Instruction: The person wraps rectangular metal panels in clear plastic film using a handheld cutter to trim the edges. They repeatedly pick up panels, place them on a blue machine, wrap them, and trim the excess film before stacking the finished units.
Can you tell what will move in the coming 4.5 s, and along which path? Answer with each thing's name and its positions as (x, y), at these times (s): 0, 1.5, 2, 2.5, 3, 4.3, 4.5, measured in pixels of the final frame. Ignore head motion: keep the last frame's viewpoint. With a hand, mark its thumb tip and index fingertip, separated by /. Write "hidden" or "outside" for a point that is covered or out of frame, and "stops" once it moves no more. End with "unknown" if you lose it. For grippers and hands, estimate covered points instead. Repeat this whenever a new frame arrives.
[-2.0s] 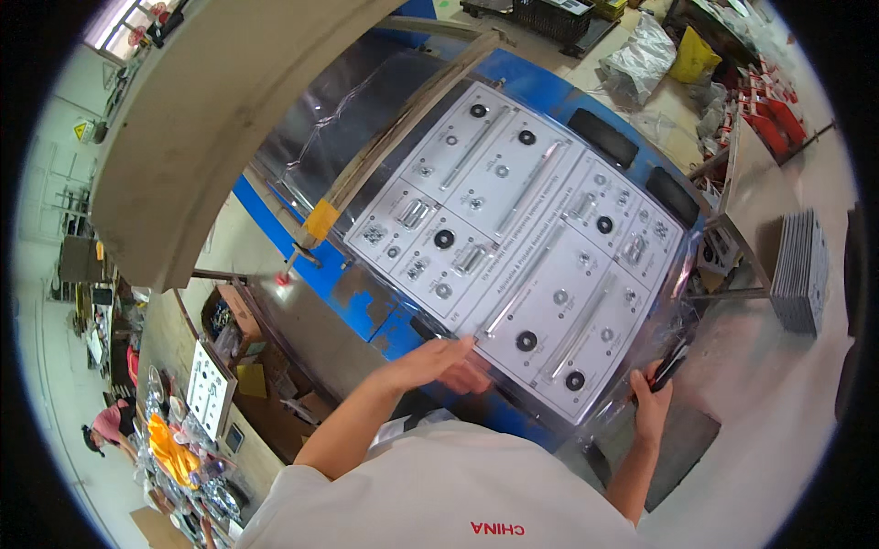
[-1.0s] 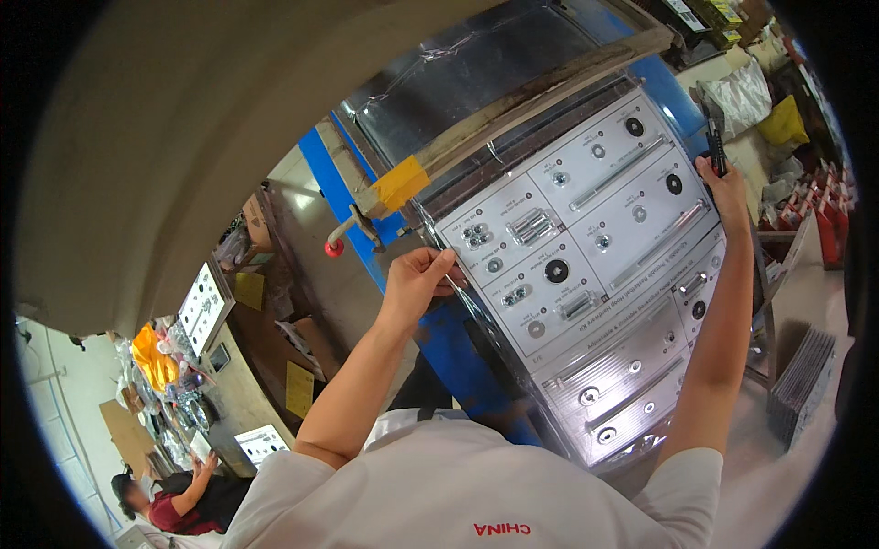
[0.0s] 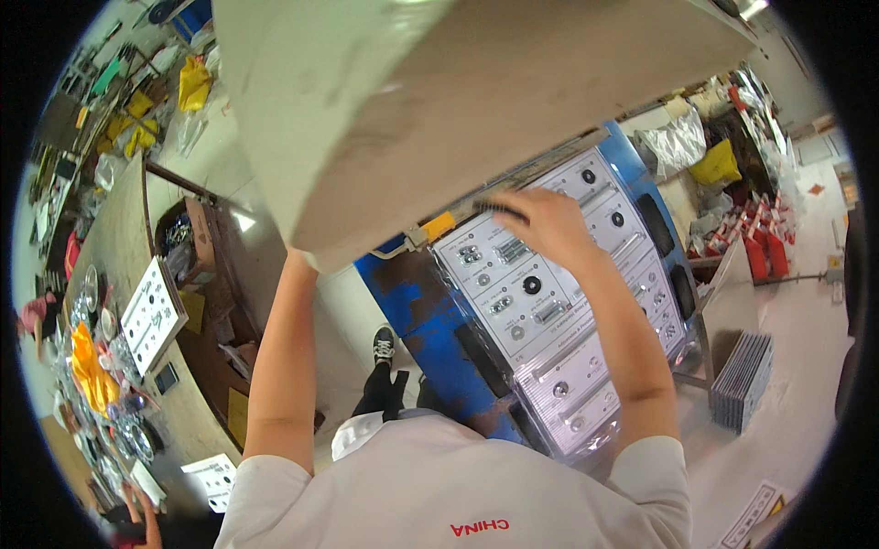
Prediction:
black utility knife: (501, 210) (393, 337) (547, 278) hidden hidden hidden hidden
small white wiping pad: hidden hidden hidden hidden (249, 81) (230, 48) (312, 8)
left hand: (326, 192)/(313, 173) (305, 173)/(308, 171) (306, 202)/(314, 201) (275, 279)/(280, 283) (248, 273)/(255, 283) (259, 271)/(264, 280) (261, 278)/(267, 286)
right hand: (502, 219)/(502, 197) (404, 344)/(401, 333) (542, 311)/(553, 281) (316, 272)/(310, 264) (247, 87)/(247, 86) (234, 54)/(232, 43) (315, 19)/(311, 4)

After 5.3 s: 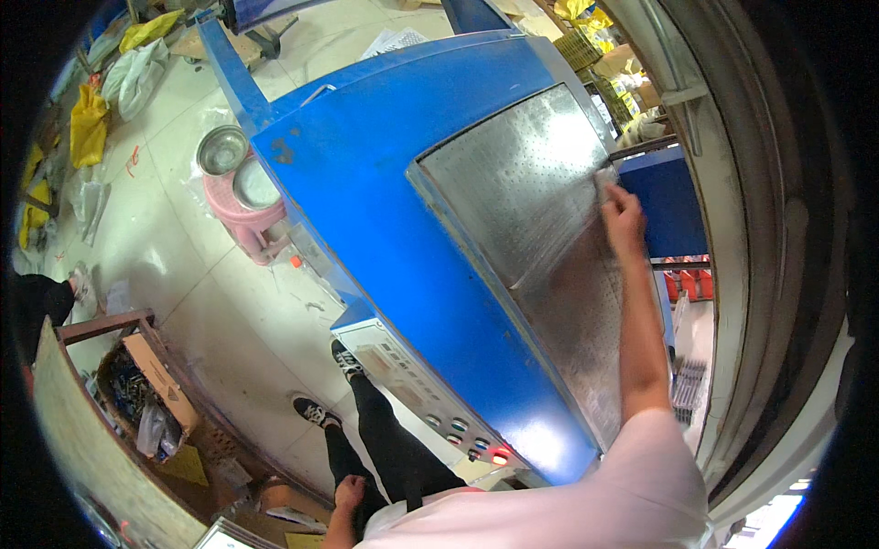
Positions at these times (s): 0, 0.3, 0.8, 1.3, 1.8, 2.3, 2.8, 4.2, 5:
small white wiping pad: (606, 181) (573, 119) (571, 97) (594, 170) (589, 254) (238, 188) (271, 176) (571, 99) (575, 280)
left hand: (359, 475)/(357, 477) (357, 474)/(356, 477) (367, 471)/(367, 473) (362, 471)/(361, 475) (335, 462)/(341, 464) (323, 465)/(330, 468) (337, 452)/(346, 455) (351, 463)/(350, 466) (347, 456)/(345, 457)
right hand: (605, 185)/(611, 168) (576, 130)/(578, 116) (568, 94)/(565, 85) (600, 181)/(598, 171) (590, 274)/(593, 257) (242, 200)/(242, 186) (275, 181)/(276, 171) (563, 100)/(559, 88) (581, 295)/(579, 271)

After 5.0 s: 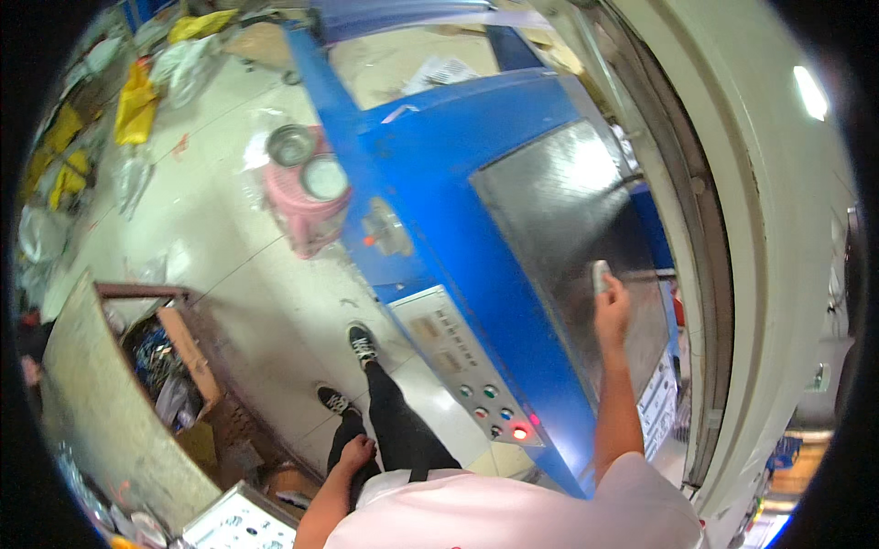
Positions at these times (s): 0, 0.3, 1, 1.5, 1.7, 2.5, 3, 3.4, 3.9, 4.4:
white hardware panel: (240, 523) (240, 523) (240, 523) (259, 527) (260, 521) (285, 507) (532, 353) (569, 279) (586, 287) (620, 382)
small white wiping pad: (600, 277) (325, 208) hidden hidden hidden hidden hidden hidden hidden hidden
left hand: (372, 442)/(369, 444) (333, 442)/(337, 445) (244, 499)/(234, 493) outside (233, 547)/(235, 544) (239, 544)/(242, 541) (437, 436)/(437, 437) (543, 331)/(537, 335) (585, 354)/(578, 354) (608, 444)/(601, 437)
right hand: (605, 289)/(603, 270) (358, 222)/(345, 208) (286, 205)/(290, 197) (307, 496)/(308, 490) (310, 484)/(309, 477) (355, 462)/(350, 457) (624, 272)/(616, 270) (632, 220)/(626, 219) (651, 227)/(645, 226) (670, 307)/(665, 304)

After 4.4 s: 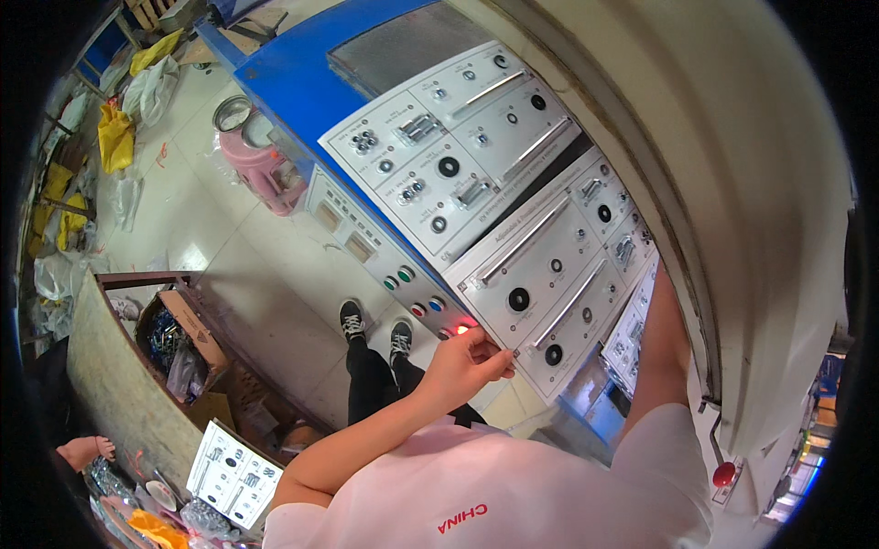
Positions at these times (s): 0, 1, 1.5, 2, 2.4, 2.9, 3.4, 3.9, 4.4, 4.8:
white hardware panel: hidden (623, 349) (623, 349) (623, 349) (623, 349) (623, 349) (623, 349) (623, 349) (599, 329) (639, 387)
white hardware panel: hidden (648, 392) (648, 392) (648, 392) (648, 392) (648, 392) (648, 392) (648, 392) (621, 370) (627, 384)
white hardware panel: (560, 274) (523, 264) (535, 264) (541, 254) (527, 260) (512, 280) (551, 252) stops
white hardware panel: (450, 144) (442, 157) (446, 153) (438, 153) (427, 162) (403, 180) (498, 180) stops
left hand: (510, 353)/(510, 345) (431, 264)/(429, 281) (392, 223)/(385, 221) (349, 155)/(343, 125) (356, 159)/(348, 130) (423, 290)/(442, 267) (341, 320)/(342, 309) (383, 350)/(376, 337) (494, 337)/(491, 326) (491, 400)/(491, 405)
right hand: (640, 181)/(634, 179) (613, 246)/(604, 244) (547, 361)/(556, 347) (535, 351)/(547, 343) (535, 349)/(552, 340) (528, 354)/(546, 343) (517, 376)/(532, 364) (537, 485)/(545, 481) (632, 433)/(633, 425) (643, 413)/(645, 397)

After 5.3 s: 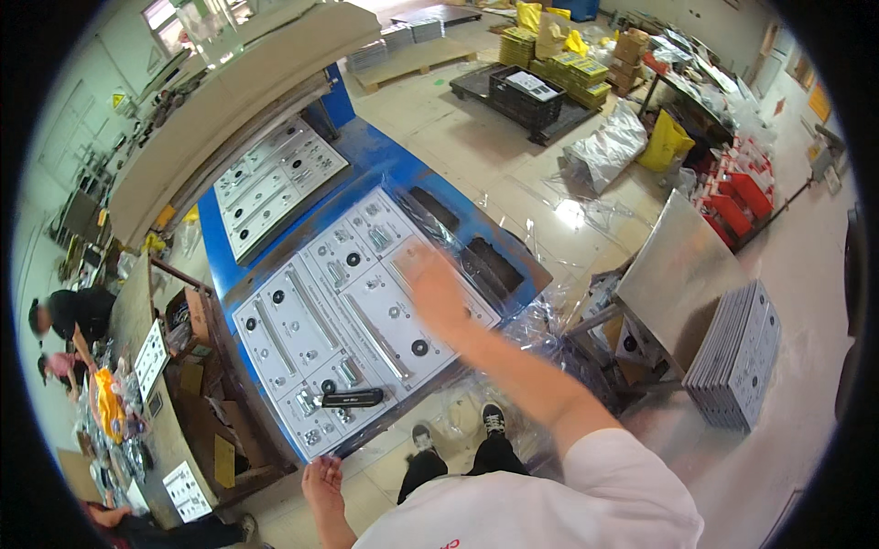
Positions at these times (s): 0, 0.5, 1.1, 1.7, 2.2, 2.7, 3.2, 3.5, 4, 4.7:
black utility knife: (349, 398) (339, 393) (339, 442) (348, 422) (346, 442) (462, 358) (536, 286) (459, 345) (268, 320) (337, 259)
white hardware panel: (305, 350) (301, 357) (305, 370) (305, 378) (309, 374) (325, 380) (325, 380) (322, 375) (329, 369) (304, 354)
left hand: (310, 459)/(315, 459) (312, 457)/(320, 459) (328, 454)/(338, 451) (333, 459)/(340, 456) (334, 459)/(344, 454) (389, 488)/(403, 489) (387, 467)/(398, 465) (332, 469)/(344, 470) (243, 318)/(249, 331) (225, 308)/(231, 315)
right hand: (407, 298)/(404, 277) (351, 404)/(348, 390) (345, 456)/(345, 445) (359, 444)/(353, 433) (353, 454)/(355, 444) (467, 374)/(461, 364) (551, 285)/(544, 275) (462, 354)/(448, 343) (262, 324)/(259, 314) (341, 262)/(333, 248)

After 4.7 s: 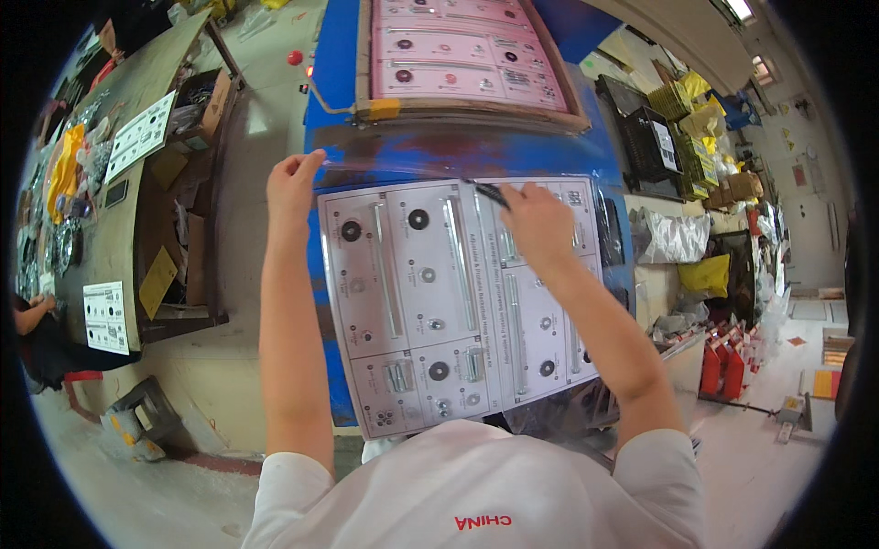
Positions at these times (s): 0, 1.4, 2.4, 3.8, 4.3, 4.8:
black utility knife: (492, 194) (603, 411) (509, 342) (634, 503) (619, 524) (616, 504)
white hardware panel: (405, 302) (405, 302) (405, 311) (676, 449) (664, 483) (675, 486)
strip of clear plastic film: (398, 169) (692, 213) hidden hidden hidden hidden
left hand: (318, 152)/(317, 165) (719, 301)/(740, 291) (456, 252)/(438, 222) (715, 382)/(710, 376) (702, 460)/(709, 456) (669, 466)/(666, 447)
right hand: (513, 214)/(516, 193) (607, 424)/(597, 404) (515, 365)/(511, 331) (637, 495)/(627, 494) (622, 513)/(615, 514) (613, 496)/(604, 498)

